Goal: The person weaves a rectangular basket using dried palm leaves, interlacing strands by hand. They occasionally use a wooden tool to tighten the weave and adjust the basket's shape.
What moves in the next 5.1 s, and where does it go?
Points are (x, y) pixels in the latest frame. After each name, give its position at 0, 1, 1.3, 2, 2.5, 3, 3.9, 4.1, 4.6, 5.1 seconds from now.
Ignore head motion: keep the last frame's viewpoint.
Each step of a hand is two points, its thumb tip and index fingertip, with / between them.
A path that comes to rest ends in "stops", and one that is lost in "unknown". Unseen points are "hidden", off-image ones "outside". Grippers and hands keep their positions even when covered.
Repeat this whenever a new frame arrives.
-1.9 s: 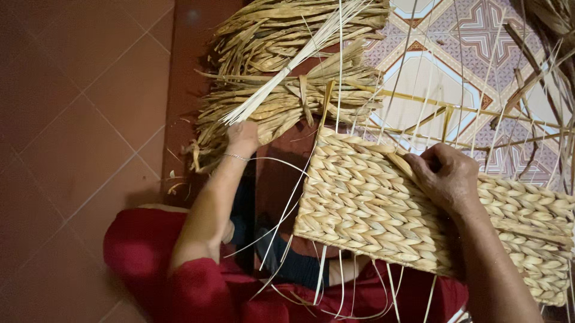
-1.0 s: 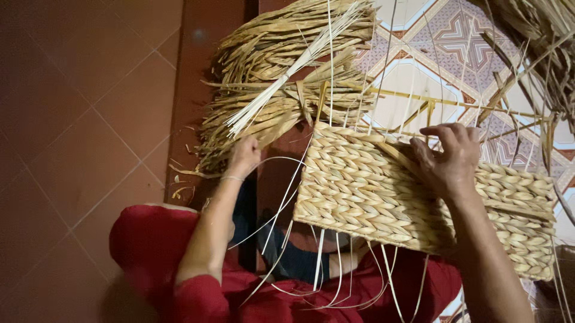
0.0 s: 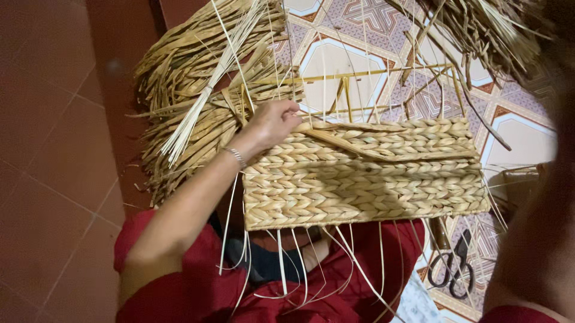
dried palm leaf strand: (346, 144) (415, 121) (420, 126) (437, 112) (443, 119) (433, 131) (391, 166) (396, 163) (427, 167) (431, 163)
left hand: (297, 120)/(298, 117) (313, 127)/(313, 124) (304, 128)/(311, 111) (315, 143)/(320, 136) (323, 124)/(327, 125) (319, 126)/(314, 129) (320, 126)/(316, 129) (321, 129)/(316, 121) (326, 124)/(311, 107) (329, 134)/(324, 132)

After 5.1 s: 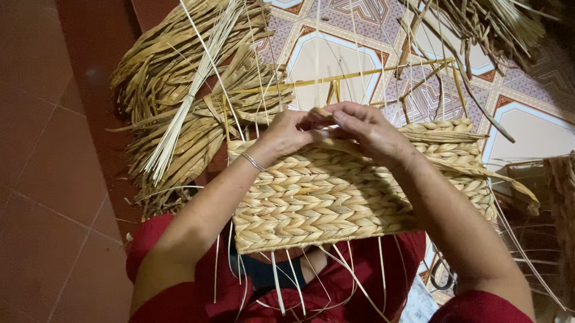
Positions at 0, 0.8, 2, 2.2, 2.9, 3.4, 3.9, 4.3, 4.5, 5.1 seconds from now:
dried palm leaf strand: (431, 163) (430, 145) (433, 124) (431, 121) (430, 136) (433, 133) stops
left hand: (321, 136)/(316, 133) (311, 125)/(310, 95) (331, 126)/(328, 125) (333, 136)/(329, 135) (334, 126)/(332, 120) (331, 136)/(332, 134) (329, 127)/(331, 129) (331, 146)/(338, 135) (334, 127)/(337, 127) (337, 122)/(331, 134)
right hand: (339, 116)/(328, 117) (358, 149)/(360, 140) (342, 130)/(355, 126) (334, 126)/(355, 120) (355, 166)/(369, 169) (338, 139)/(343, 137) (340, 146)/(345, 145) (393, 136)/(395, 129) (404, 98)/(407, 90) (342, 108)/(338, 95)

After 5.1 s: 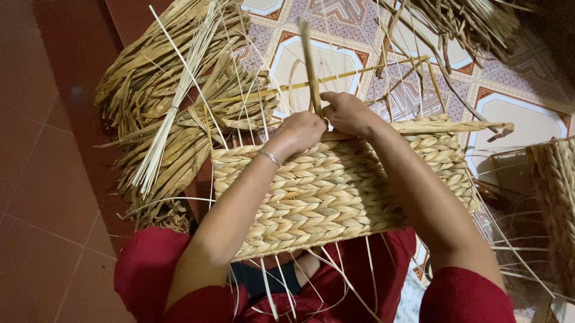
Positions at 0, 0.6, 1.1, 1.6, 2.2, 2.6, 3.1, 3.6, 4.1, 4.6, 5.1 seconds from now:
rectangular woven basket: (340, 172) (346, 172) (319, 170) (318, 185) (326, 188) (321, 188) stops
dried palm leaf strand: (418, 128) (426, 131) (415, 148) (422, 186) (412, 181) (407, 178) (419, 172) (459, 131) (431, 154) (431, 175) (430, 179)
left hand: (321, 123)/(316, 136) (220, 140)/(207, 138) (205, 123)/(202, 145) (211, 132)/(209, 148) (212, 135)/(207, 144) (299, 137)/(299, 140) (335, 138)/(334, 140) (341, 161)/(337, 150) (339, 146)/(336, 145) (339, 128)/(332, 129) (344, 135)/(342, 125)
right hand: (325, 109)/(321, 97) (352, 102)/(352, 92) (334, 100)/(336, 104) (375, 149)/(373, 152) (430, 156)/(434, 146) (415, 165)/(423, 161) (384, 170)/(394, 169) (383, 122)/(389, 126) (355, 143)/(370, 143) (358, 155)/(375, 157) (373, 180)/(382, 166)

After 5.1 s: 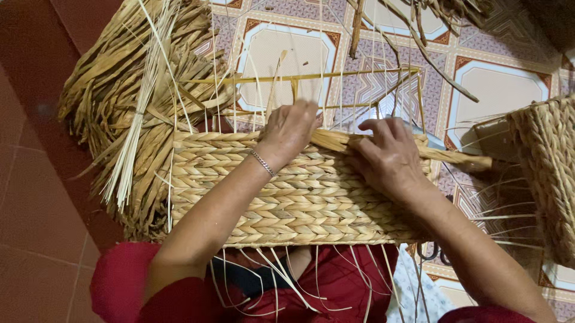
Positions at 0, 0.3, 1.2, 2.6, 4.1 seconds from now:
dried palm leaf strand: (404, 151) (402, 146) (383, 159) (370, 145) (399, 135)
left hand: (316, 117)/(313, 108) (316, 124)/(326, 115) (332, 143)/(333, 111) (330, 123)/(323, 93) (338, 128)/(331, 127)
right hand: (347, 160)/(354, 144) (370, 143)/(377, 142) (368, 108)/(362, 124) (362, 158)/(370, 134) (352, 129)/(378, 124)

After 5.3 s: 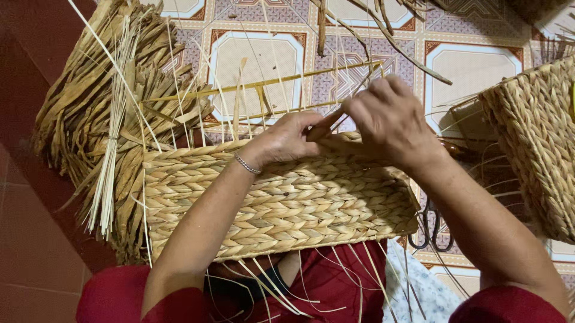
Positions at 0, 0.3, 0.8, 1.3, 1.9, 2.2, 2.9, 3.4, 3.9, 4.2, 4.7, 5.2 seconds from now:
dried palm leaf strand: (337, 126) (371, 145) (344, 142) (362, 140) (410, 111) (364, 114) (387, 127) (367, 139) (370, 132) (358, 125) (373, 141) (367, 141)
left hand: (324, 149)/(328, 134) (327, 123)/(328, 120) (321, 127)/(315, 126) (320, 123)/(318, 93) (323, 141)/(338, 125) (348, 143)/(333, 136) (332, 128)/(328, 128) (336, 119)/(325, 97) (337, 130)/(348, 120) (349, 145)/(357, 129) (354, 128)/(350, 127) (353, 110)/(346, 110)
right hand: (347, 111)/(355, 105) (362, 119)/(362, 117) (343, 128)/(367, 130) (394, 129)/(409, 119) (382, 105)/(381, 108) (381, 105)/(389, 106) (353, 126)/(375, 121) (376, 133)/(386, 127) (376, 130)/(381, 124) (359, 128)/(374, 114) (370, 125)/(376, 128) (370, 126)/(381, 135)

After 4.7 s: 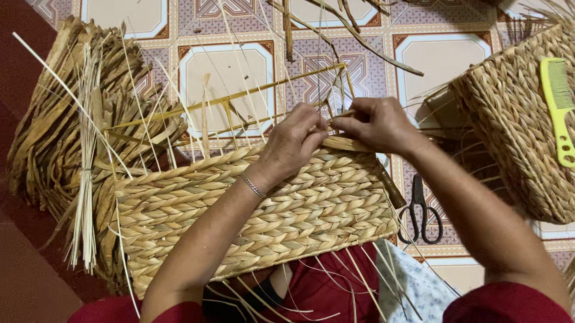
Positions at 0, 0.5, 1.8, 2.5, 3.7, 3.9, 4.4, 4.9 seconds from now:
rectangular woven basket: (252, 196) (252, 197) (266, 179) (263, 167) (306, 143) (305, 143) (301, 144) (250, 176)
dried palm leaf strand: (346, 142) (342, 142) (362, 123) (367, 108) (389, 102) (385, 102) (380, 100) hidden
dried palm leaf strand: hidden hidden hidden hidden hidden hidden (117, 195) outside
left hand: (325, 131)/(321, 131) (324, 113)/(317, 113) (121, 170)/(137, 164) (139, 183)/(147, 182) (124, 189)/(123, 186) (127, 190)/(124, 180) (116, 254)/(111, 246) outside
right hand: (341, 126)/(349, 128) (343, 126)/(355, 134) (381, 110)/(384, 111) (386, 126)/(387, 132) (408, 125)/(405, 122) (405, 123)/(402, 121) (401, 122)/(399, 127) (307, 158)/(303, 143)

